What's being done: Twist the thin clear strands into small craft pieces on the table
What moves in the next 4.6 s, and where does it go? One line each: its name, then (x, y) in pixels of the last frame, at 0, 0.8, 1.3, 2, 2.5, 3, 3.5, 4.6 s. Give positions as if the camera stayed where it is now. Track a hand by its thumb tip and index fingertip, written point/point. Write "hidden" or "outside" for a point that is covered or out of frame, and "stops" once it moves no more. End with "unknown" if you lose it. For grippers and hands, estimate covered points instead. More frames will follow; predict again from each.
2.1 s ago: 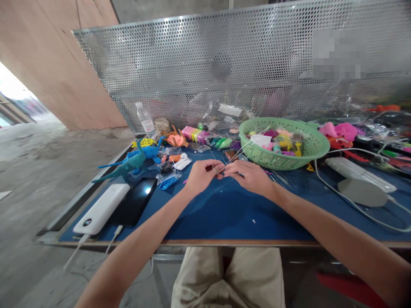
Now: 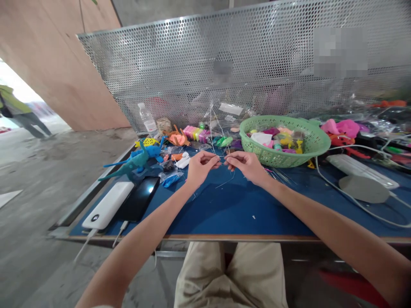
left hand: (220, 157)/(216, 158) (216, 166)/(215, 165) (226, 165)/(228, 165) (226, 161)/(225, 160) (226, 162)/(227, 161) (226, 161)/(226, 161) (221, 157)/(223, 158) (222, 159)/(223, 160)
right hand: (228, 159)/(225, 160) (236, 152)/(232, 154) (238, 149)/(228, 147) (231, 160)/(227, 162) (231, 161)/(227, 162) (229, 162)/(226, 162) stops

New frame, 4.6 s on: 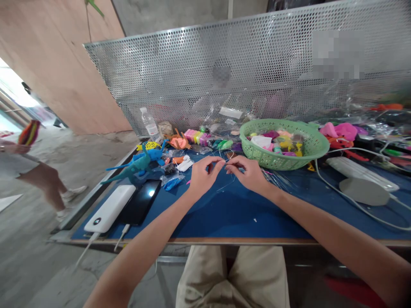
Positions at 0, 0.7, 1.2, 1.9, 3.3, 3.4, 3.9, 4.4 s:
left hand: (224, 162)/(224, 163) (216, 155)/(216, 158) (220, 167)/(223, 168) (225, 168)/(225, 169) (225, 169)/(226, 168) (225, 169)/(226, 167) (224, 168)/(225, 167) (222, 164)/(222, 162)
right hand: (228, 166)/(226, 166) (226, 173)/(222, 170) (231, 158)/(224, 161) (228, 169)/(223, 165) (231, 162)/(229, 163) (232, 161)/(230, 163) (236, 156)/(232, 159) (234, 161)/(229, 162)

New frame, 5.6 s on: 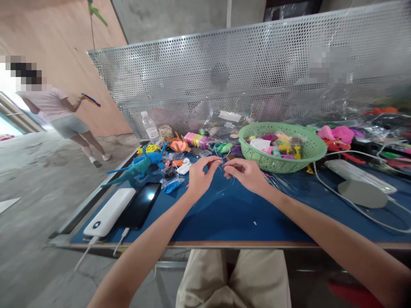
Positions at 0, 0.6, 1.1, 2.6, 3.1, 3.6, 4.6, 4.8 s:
left hand: (219, 161)/(221, 160) (222, 164)/(222, 166) (224, 166)/(223, 168) (222, 169)/(226, 167) (225, 169)/(227, 168) (223, 169)/(225, 167) (223, 169)/(223, 170) (225, 172)/(226, 174)
right hand: (224, 168)/(222, 169) (226, 169)/(227, 173) (229, 163)/(227, 165) (234, 158)/(233, 164) (231, 160)/(230, 168) (232, 160)/(230, 165) (232, 166)/(230, 168) (233, 164)/(231, 168)

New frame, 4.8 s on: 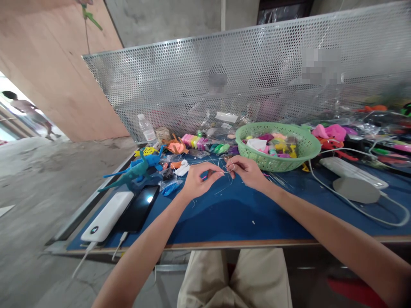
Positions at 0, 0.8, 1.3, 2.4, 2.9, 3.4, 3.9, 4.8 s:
left hand: (222, 173)/(223, 175) (218, 171)/(219, 173) (219, 172)/(219, 173) (217, 167)/(217, 166) (215, 165)/(219, 161) (217, 165)/(220, 165) (216, 165)/(219, 164) (220, 168)/(222, 168)
right hand: (230, 165)/(228, 168) (232, 167)/(227, 165) (227, 166)/(225, 167) (226, 173)/(220, 174) (226, 169)/(220, 171) (230, 169)/(222, 170) (227, 163)/(225, 157) (224, 167)/(226, 171)

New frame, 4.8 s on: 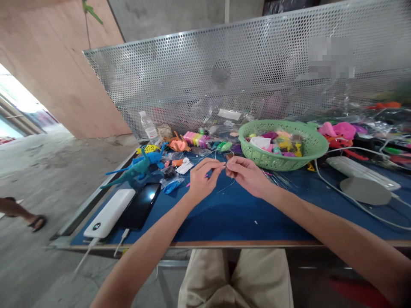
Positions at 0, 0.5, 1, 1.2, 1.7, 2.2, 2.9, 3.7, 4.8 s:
thin clear strands: (225, 166) (226, 164) (228, 164) (229, 165) (229, 163) (224, 174) stops
left hand: (222, 167)/(224, 167) (224, 164)/(225, 167) (227, 168)/(226, 168) (228, 167)/(227, 167) (226, 166)/(226, 164) (215, 159)/(216, 162) (220, 163)/(221, 164) (225, 165)/(222, 162) (226, 175)/(228, 171)
right hand: (227, 165)/(229, 170) (229, 165)/(228, 167) (230, 166)/(230, 166) (231, 164)/(231, 164) (232, 162)/(231, 162) (239, 155)/(237, 156) (232, 158)/(230, 154) (222, 157)/(219, 155) (229, 162)/(225, 152)

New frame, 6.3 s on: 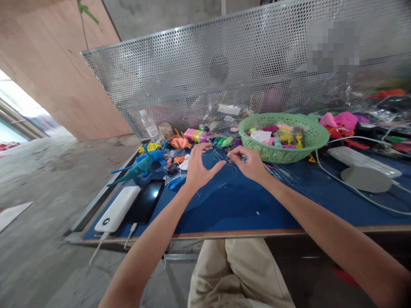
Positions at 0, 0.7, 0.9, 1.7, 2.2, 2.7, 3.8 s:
left hand: (223, 162)/(212, 146) (219, 157)/(220, 156) (219, 157)/(220, 156) (224, 159)/(223, 157) (223, 161)/(225, 161) (223, 161)/(226, 160) (229, 164)/(229, 165)

